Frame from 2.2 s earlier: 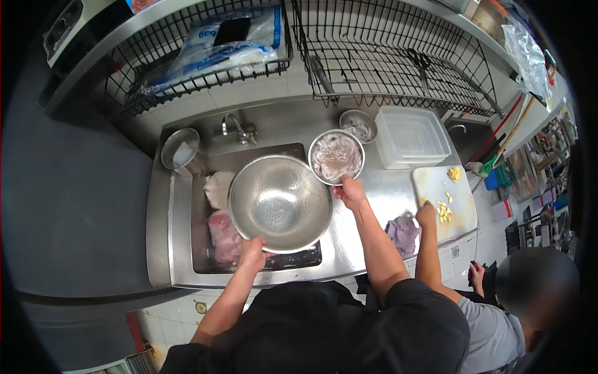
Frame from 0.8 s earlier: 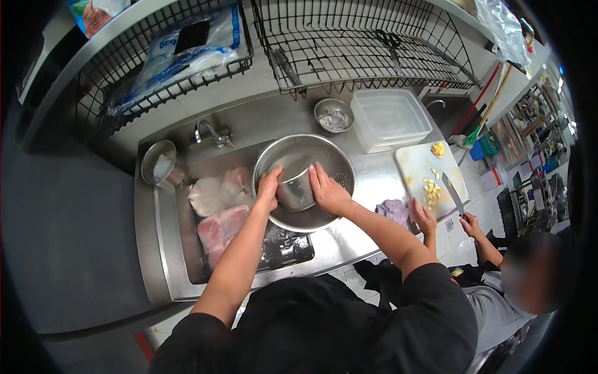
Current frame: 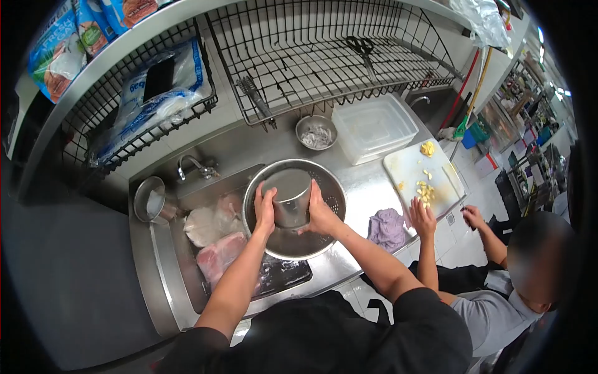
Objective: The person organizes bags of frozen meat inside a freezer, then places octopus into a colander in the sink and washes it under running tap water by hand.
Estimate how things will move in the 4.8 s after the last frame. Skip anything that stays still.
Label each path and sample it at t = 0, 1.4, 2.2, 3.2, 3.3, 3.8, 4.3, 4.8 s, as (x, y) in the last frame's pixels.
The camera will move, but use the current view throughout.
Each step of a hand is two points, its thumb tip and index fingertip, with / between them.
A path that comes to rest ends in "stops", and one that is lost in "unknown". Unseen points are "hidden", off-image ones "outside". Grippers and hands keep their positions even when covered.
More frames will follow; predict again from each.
large steel colander: (294, 209) (294, 209) (266, 218) (230, 232) stops
cylindrical steel pot: (290, 197) (360, 188) stops
bunch of raw octopus pieces: hidden (297, 212) (268, 220) (226, 236) (228, 236) (227, 234) (224, 229) (224, 228)
left hand: (272, 188)/(265, 179) (307, 227)/(294, 193) (203, 162)/(204, 162) (210, 252)/(210, 247) (210, 249)/(210, 247) (222, 239)/(217, 239) (221, 229)/(218, 227) (222, 227)/(213, 228)
right hand: (300, 230)/(317, 177) (352, 209)/(349, 217) (301, 238)/(299, 229) (227, 234)/(230, 216) (230, 237)/(236, 214) (227, 237)/(235, 217) (225, 232)/(227, 220) (227, 228)/(231, 214)

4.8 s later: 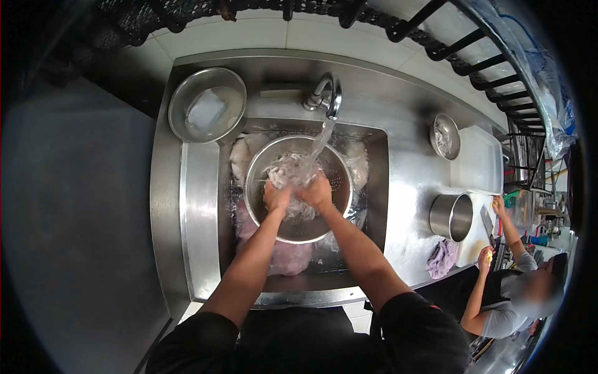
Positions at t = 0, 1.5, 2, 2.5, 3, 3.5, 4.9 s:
bunch of raw octopus pieces: (294, 182) (299, 189) (297, 193) (297, 191) (296, 191) (298, 190) (300, 198)
left hand: (293, 181)/(274, 175) (290, 180)/(282, 169) (290, 175)/(282, 174) (299, 183)/(289, 172) (301, 174)/(289, 160) (291, 176)/(282, 172) (292, 166)/(291, 164)
right hand: (300, 186)/(311, 169) (302, 182)/(303, 163) (304, 192)/(309, 174) (296, 194)/(301, 173) (298, 185)/(307, 171) (296, 188)/(304, 171) (309, 176)/(310, 171)

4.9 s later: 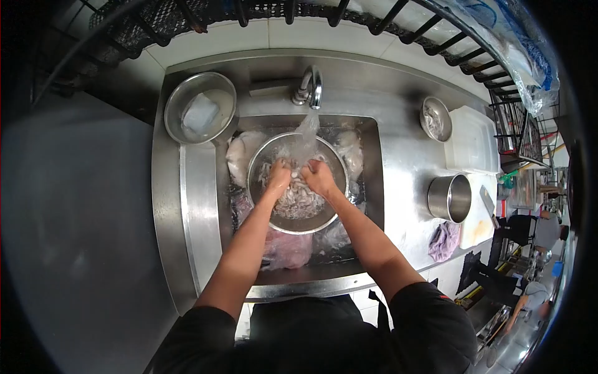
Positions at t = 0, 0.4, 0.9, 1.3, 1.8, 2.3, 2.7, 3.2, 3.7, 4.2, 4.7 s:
left hand: (287, 160)/(286, 158) (289, 170)/(288, 163) (280, 172)/(262, 172) (294, 182)/(295, 184) (291, 172)/(289, 168) (284, 171)/(292, 171) (291, 172)/(289, 163) (288, 174)/(286, 165) (288, 171)/(290, 165) (290, 173)/(284, 173) (299, 178)/(292, 181)
right hand: (303, 168)/(304, 163) (294, 175)/(296, 170) (302, 184)/(313, 162) (292, 195)/(297, 181) (295, 187)/(300, 175) (291, 174)/(302, 166) (295, 169)/(294, 168) (299, 164)/(302, 160) (290, 171)/(290, 163) (305, 177)/(311, 161) (292, 195)/(303, 178)

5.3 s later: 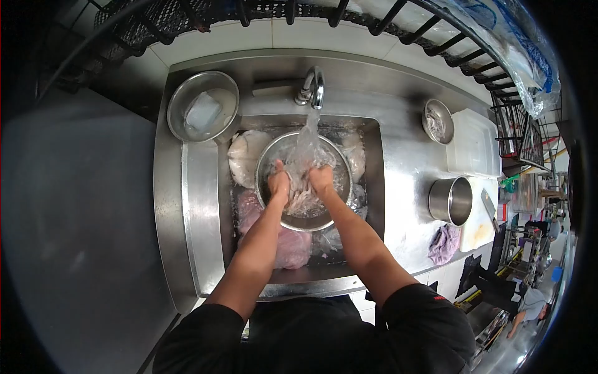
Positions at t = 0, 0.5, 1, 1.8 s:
left hand: (280, 157)/(282, 166) (288, 179)/(289, 180) (299, 164)/(292, 170) (288, 174)/(289, 178)
right hand: (305, 164)/(309, 164) (294, 202)/(294, 188) (296, 186)/(298, 183) (283, 194)/(286, 181)

